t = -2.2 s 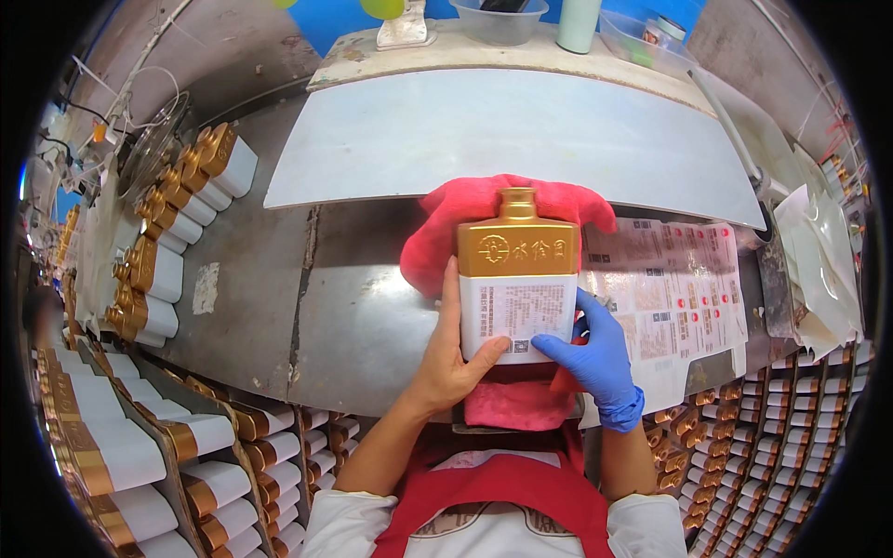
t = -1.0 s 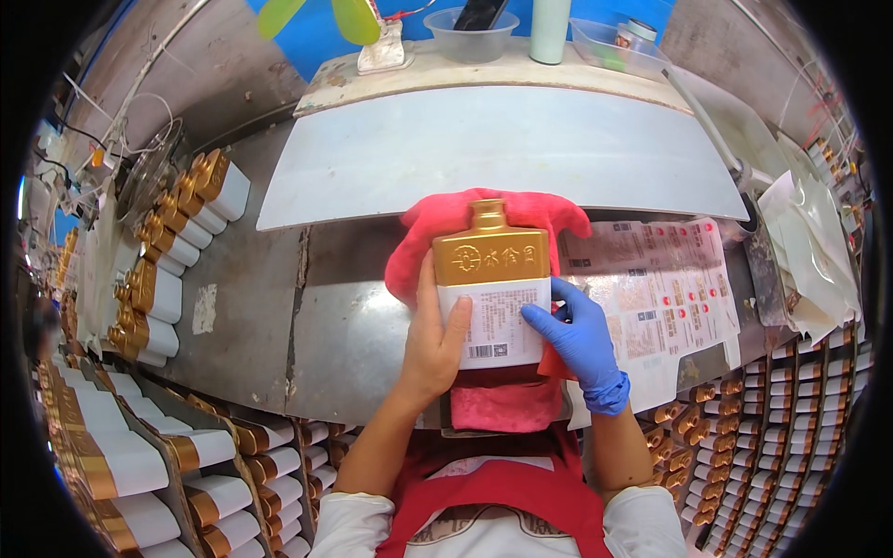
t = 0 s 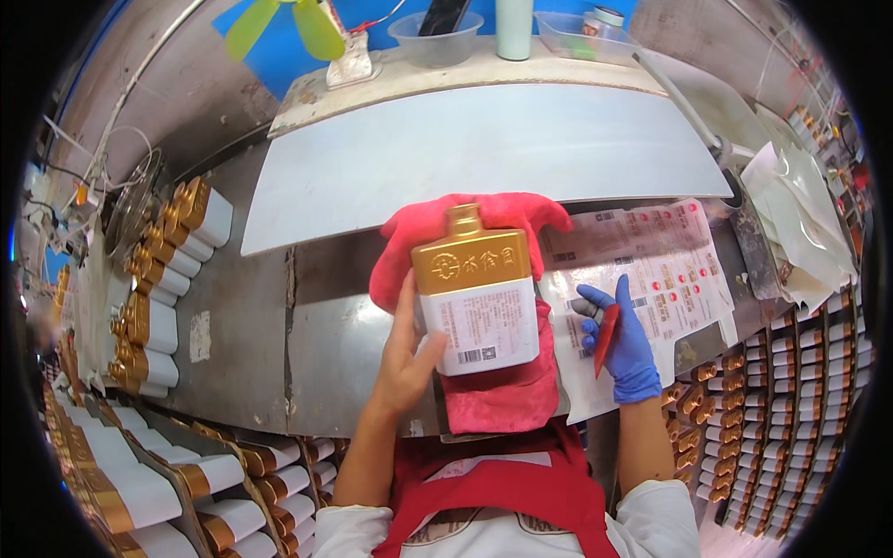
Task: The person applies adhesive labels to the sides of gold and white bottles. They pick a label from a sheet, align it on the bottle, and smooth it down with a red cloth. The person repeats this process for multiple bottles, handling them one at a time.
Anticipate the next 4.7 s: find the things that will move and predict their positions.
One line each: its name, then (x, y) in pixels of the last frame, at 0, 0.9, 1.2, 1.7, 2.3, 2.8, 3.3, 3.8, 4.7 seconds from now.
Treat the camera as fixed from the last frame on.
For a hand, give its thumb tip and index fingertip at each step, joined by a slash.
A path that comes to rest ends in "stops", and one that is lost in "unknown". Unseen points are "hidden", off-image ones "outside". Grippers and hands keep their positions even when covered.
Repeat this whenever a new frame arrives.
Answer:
red plastic squeegee card: (606, 339) (597, 311) (594, 327) (609, 327) (602, 324) (583, 307) (494, 326) (513, 326) (541, 325)
left hand: (439, 335)/(411, 274) (469, 335)/(408, 269) (465, 320)/(412, 263) (378, 313)/(403, 274) (454, 322)/(404, 272) (440, 310)/(410, 263) (435, 309)/(416, 261) (428, 339)/(420, 295) (451, 386)/(454, 346)
right hand: (610, 288)/(581, 289) (595, 313)/(617, 279) (595, 324)/(610, 291) (617, 331)/(627, 292) (601, 328)/(623, 290) (577, 308)/(596, 280) (512, 349)/(490, 347) (512, 403)/(480, 397) (559, 342)/(551, 343)

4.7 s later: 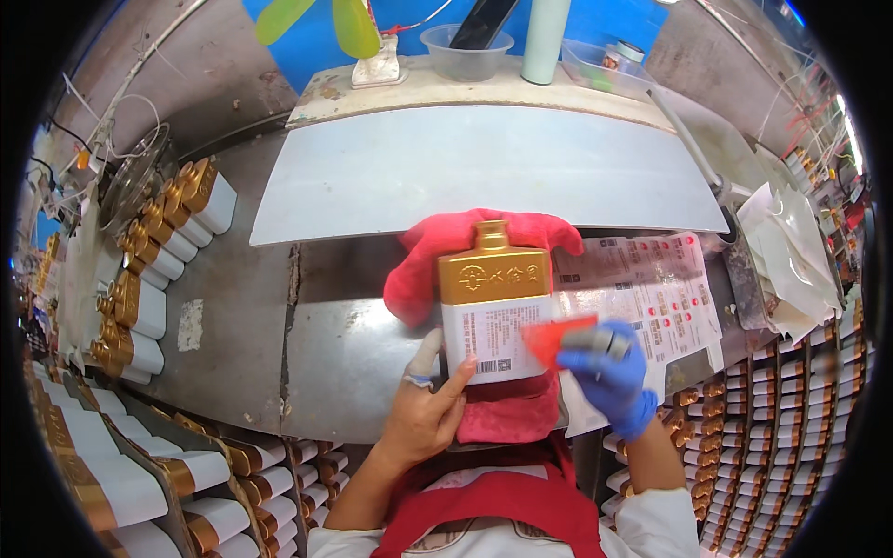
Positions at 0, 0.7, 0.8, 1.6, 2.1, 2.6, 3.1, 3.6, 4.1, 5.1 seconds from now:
gold and white flat bottle: (497, 306) (496, 308) (496, 308) (488, 307) (551, 308) (572, 323) (509, 302) (513, 303) (508, 306) (498, 307)
red plastic squeegee card: (555, 340) (489, 356) (478, 359) (532, 358) (606, 361) (621, 341) (582, 384) (714, 330) (701, 296) (657, 386)
left hand: (459, 394)/(471, 355) (429, 398)/(425, 369) (444, 392)/(424, 352) (461, 368)/(437, 327) (472, 382)/(472, 348) (509, 388)/(533, 356) (477, 372)/(493, 343) (466, 373)/(483, 342) (452, 378)/(471, 346) (497, 396)/(444, 317)
right hand: (570, 357)/(565, 358) (500, 417)/(488, 408) (495, 363)/(486, 350) (544, 381)/(549, 375) (598, 314)/(591, 297) (595, 300)/(580, 280) (571, 334)/(565, 305) (716, 296)/(715, 293) (689, 271)/(700, 271) (637, 340)/(640, 335)

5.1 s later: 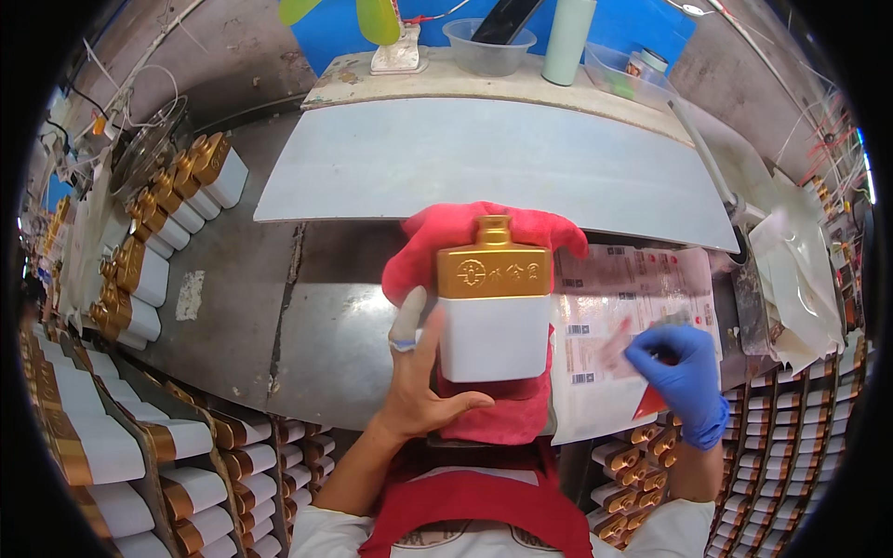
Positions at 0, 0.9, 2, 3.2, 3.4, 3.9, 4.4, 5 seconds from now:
red plastic squeegee card: (650, 402) (547, 381) (548, 388) (555, 410) (553, 409) (556, 402) (563, 403) (538, 404)
clear label with red logo: (618, 345) (503, 335) stops
left hand: (486, 394)/(440, 308) (480, 333)/(431, 269) (483, 312)/(428, 255) (489, 341)/(453, 267) (486, 337)/(449, 265) (472, 318)/(439, 255) (419, 331)/(412, 282) (475, 346)/(432, 283)
right hand: (635, 352)/(638, 347) (529, 333)/(538, 330) (530, 335)/(539, 332) (529, 359)/(537, 358) (528, 359)/(539, 357) (548, 350)/(556, 348) (552, 350)/(561, 317) (516, 353)/(550, 306)

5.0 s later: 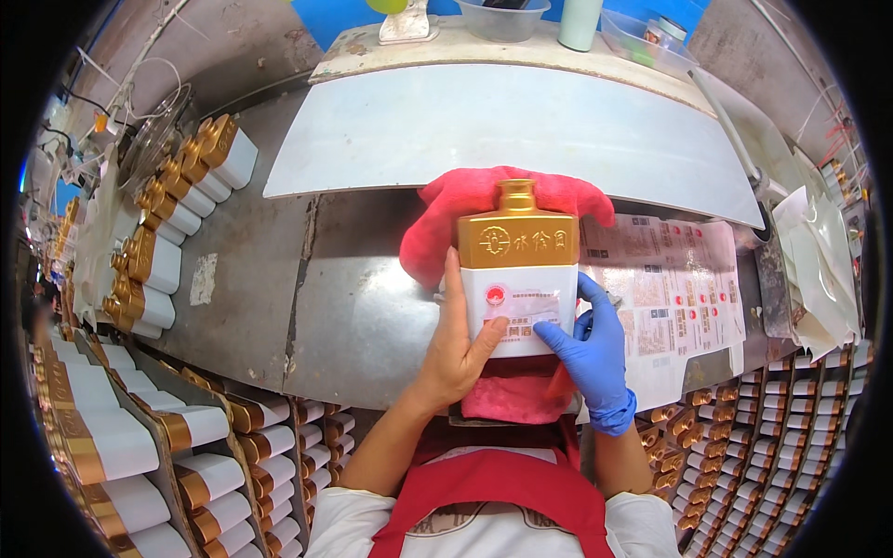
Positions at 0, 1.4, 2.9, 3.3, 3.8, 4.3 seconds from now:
red plastic squeegee card: (561, 381) (563, 370) (564, 324) (546, 316) stops
left hand: (495, 320)/(448, 254) (505, 302)/(450, 234) (498, 367)/(450, 255) (509, 361)/(451, 267) stops
right hand: (538, 327)/(572, 277) (542, 310)/(573, 260) (568, 349)/(591, 294) (546, 341)/(563, 295) stops

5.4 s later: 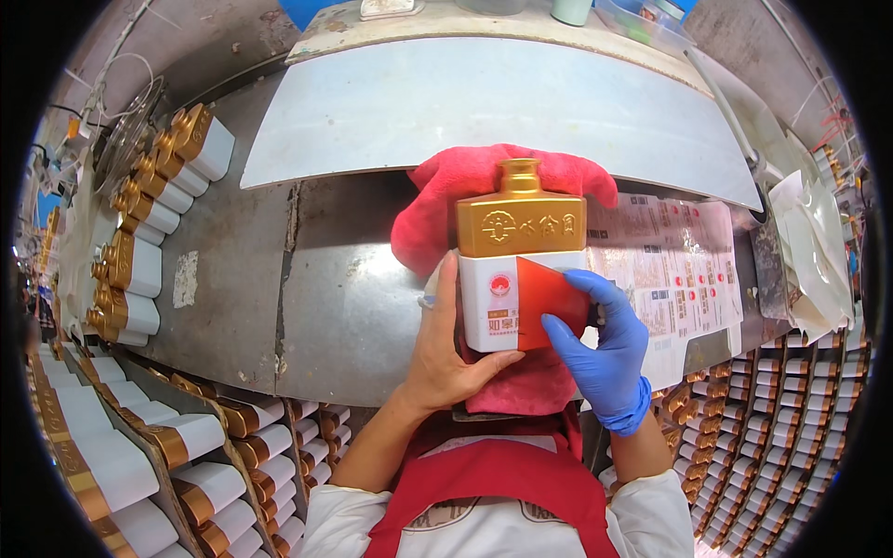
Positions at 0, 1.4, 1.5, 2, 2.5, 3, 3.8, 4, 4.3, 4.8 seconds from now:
red plastic squeegee card: (550, 301) (592, 363) (578, 362) (568, 356) (571, 357) (573, 355) (644, 317) (617, 310) (597, 302) (478, 370)
clear label with red logo: (504, 304) (523, 302) (521, 303) (519, 302) (520, 302) (522, 304) stops
left hand: (515, 354)/(445, 256) (496, 303)/(440, 226) (496, 295)/(442, 220) (497, 284)/(448, 214) (493, 285)/(443, 218) (486, 295)/(442, 225) (491, 299)/(447, 224) (488, 302)/(446, 227) (493, 306)/(450, 228) (426, 310)/(416, 234)
right hand: (550, 326)/(566, 278) (566, 315)/(591, 267) (550, 316)/(580, 258) (544, 305)/(572, 257) (547, 306)/(570, 258) (549, 299)/(574, 252) (655, 287)/(640, 272) (609, 317)/(632, 275) (593, 309)/(618, 273) (497, 383)/(472, 382)

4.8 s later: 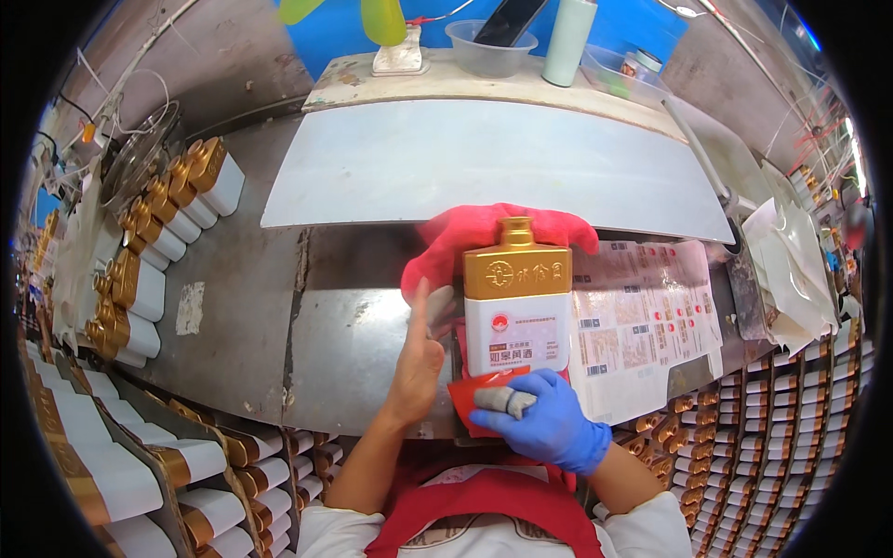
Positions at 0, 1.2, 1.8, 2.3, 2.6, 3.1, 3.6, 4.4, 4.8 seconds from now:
gold and white flat bottle: (518, 301) (496, 306) (495, 307) (491, 307) (496, 309) (503, 307) (516, 304) stops
red plastic squeegee card: (481, 398) (474, 406) (659, 377) (709, 372) (709, 371) (714, 372) (725, 378) (705, 423) (672, 412)
small transparent label strip: hidden hidden hidden hidden hidden hidden (717, 348) (657, 384) (631, 371)
left hand: (438, 344)/(424, 280) (463, 380)/(403, 317) (469, 382)/(422, 314) (466, 387)/(426, 310) (470, 387)/(437, 310) (476, 391)/(447, 314) (491, 396)/(454, 328) (643, 396)/(642, 386) (613, 386)/(617, 372)
right hand: (498, 409)/(476, 407) (495, 424)/(478, 410) (671, 374)/(666, 359) (706, 343)/(709, 346) (712, 340)/(713, 344) (716, 338)/(713, 344) (721, 344)/(721, 342) (678, 402)/(673, 368) (646, 376)/(639, 369)

